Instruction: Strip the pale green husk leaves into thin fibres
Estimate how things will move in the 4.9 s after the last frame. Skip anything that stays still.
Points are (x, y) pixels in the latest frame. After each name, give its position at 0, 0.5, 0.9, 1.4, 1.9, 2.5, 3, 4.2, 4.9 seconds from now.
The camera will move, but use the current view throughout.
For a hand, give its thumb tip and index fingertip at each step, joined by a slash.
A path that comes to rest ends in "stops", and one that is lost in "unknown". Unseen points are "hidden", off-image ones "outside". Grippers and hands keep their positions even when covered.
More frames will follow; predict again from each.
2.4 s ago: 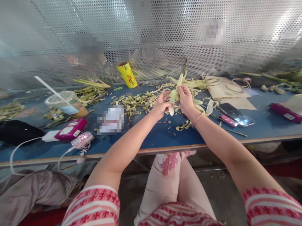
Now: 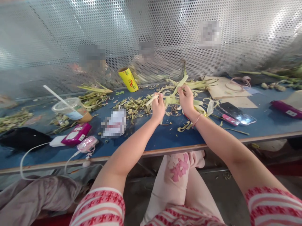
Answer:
pale green husk leaf strips: (170, 100) (167, 100) (168, 102) (169, 102) (171, 101) (166, 100) (163, 100) (165, 101) (163, 100)
left hand: (163, 92)/(161, 97) (163, 92)/(161, 97) (165, 93)/(164, 96) (163, 92)/(161, 98) (166, 93)/(164, 98) (159, 90)/(158, 97) (155, 88)/(156, 97) (161, 91)/(158, 98) (158, 89)/(156, 96)
right hand: (177, 86)/(179, 92) (167, 93)/(172, 100) (168, 93)/(170, 98) (172, 89)/(174, 95) (177, 87)/(179, 95) (169, 90)/(168, 99) (165, 101)/(169, 103) (167, 102)/(168, 103) (164, 100)/(165, 102)

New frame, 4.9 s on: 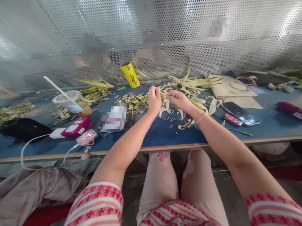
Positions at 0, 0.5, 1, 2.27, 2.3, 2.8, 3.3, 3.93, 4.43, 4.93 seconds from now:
pale green husk leaf strips: (164, 96) (168, 96) (170, 95) (172, 95) (172, 95) (176, 96) (169, 96) (168, 97) (168, 98) (166, 90)
left hand: (160, 85)/(158, 93) (166, 87)/(162, 93) (169, 92)/(168, 96) (168, 89)/(167, 93) (168, 89)/(167, 93) (176, 92)/(172, 97) (167, 88)/(165, 94) (170, 97)/(167, 98) (168, 96)/(166, 97) unknown
right hand: (165, 96)/(167, 98) (167, 90)/(170, 99) (172, 93)/(173, 95) (172, 84)/(174, 88) (172, 83)/(175, 88) (177, 82)/(179, 88) (171, 96)/(174, 90) (170, 98)/(174, 93) (170, 97)/(173, 93) (167, 92)/(170, 87)

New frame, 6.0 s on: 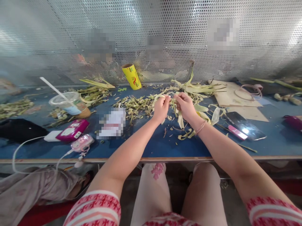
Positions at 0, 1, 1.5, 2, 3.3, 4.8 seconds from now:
left hand: (171, 94)/(168, 105) (170, 90)/(169, 96) (167, 88)/(170, 94) (168, 91)/(167, 98) (164, 93)/(166, 94) (169, 100)/(167, 95)
right hand: (173, 93)/(179, 100) (174, 98)/(177, 99) (173, 102)/(175, 100) (174, 101)/(175, 100) (172, 102)/(169, 103) (170, 108)/(163, 104)

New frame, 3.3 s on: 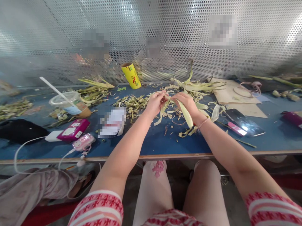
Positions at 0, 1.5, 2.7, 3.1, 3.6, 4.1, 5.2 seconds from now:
pale green husk leaf strips: (170, 100) (170, 100) (171, 96) (166, 98) (166, 101) (173, 98) (176, 97)
left hand: (164, 92)/(166, 93) (169, 98)/(167, 93) (170, 89)/(163, 99) (160, 86)/(157, 95) (164, 92)/(160, 97) (173, 99)/(168, 100) (178, 102)/(171, 97)
right hand: (172, 100)/(170, 101) (170, 106)/(163, 102) (176, 98)/(176, 93) (176, 104)/(175, 93) (171, 106)/(165, 104) (173, 97)/(173, 99) (179, 94)/(180, 96)

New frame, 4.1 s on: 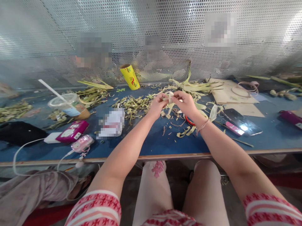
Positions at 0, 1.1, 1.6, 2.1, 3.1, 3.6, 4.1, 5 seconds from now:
pale green husk leaf strips: (170, 99) (174, 98) (173, 98) (168, 101) (173, 103) (175, 103) (173, 105) (174, 107)
left hand: (171, 100)/(166, 100) (176, 103)/(168, 98) (177, 99)/(174, 101) (168, 97)/(164, 101) (171, 101)/(169, 99) (175, 105)/(176, 103) (170, 94)/(174, 102) (173, 97)/(173, 106)
right hand: (171, 98)/(171, 100) (176, 94)/(178, 96) (174, 95)/(173, 99) (170, 100)/(171, 105) (181, 102)/(180, 99) (173, 98)/(175, 98) (169, 100)/(172, 98) (172, 95)/(173, 102)

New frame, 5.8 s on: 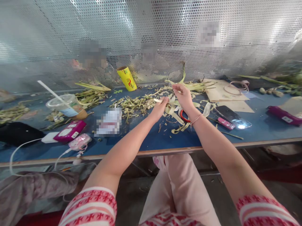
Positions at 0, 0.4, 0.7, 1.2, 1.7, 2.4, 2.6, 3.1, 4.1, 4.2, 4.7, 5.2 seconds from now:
pale green husk leaf strips: (171, 105) (171, 107) (171, 107) (173, 108) (171, 106) (166, 107) (166, 106) (165, 108) (172, 99) (171, 99) (172, 99) (173, 101)
left hand: (169, 94)/(168, 103) (169, 95)/(169, 102) (171, 95)/(170, 104) (175, 99)/(173, 107) (168, 95)/(166, 102) (163, 93)/(165, 100) (161, 93)/(164, 100) (161, 92)/(163, 100) (170, 98)/(172, 95) (170, 96)/(171, 95) (169, 99)/(172, 96) (170, 101)/(173, 94)
right hand: (173, 90)/(171, 87) (171, 94)/(172, 101) (171, 94)/(175, 105) (169, 93)/(170, 95) (169, 92)/(165, 91) (164, 97)/(168, 99) (164, 98)/(167, 100) (161, 101)/(163, 102) (169, 93)/(173, 94) (169, 93)/(173, 93) (170, 93)/(173, 93) (171, 95)/(174, 94)

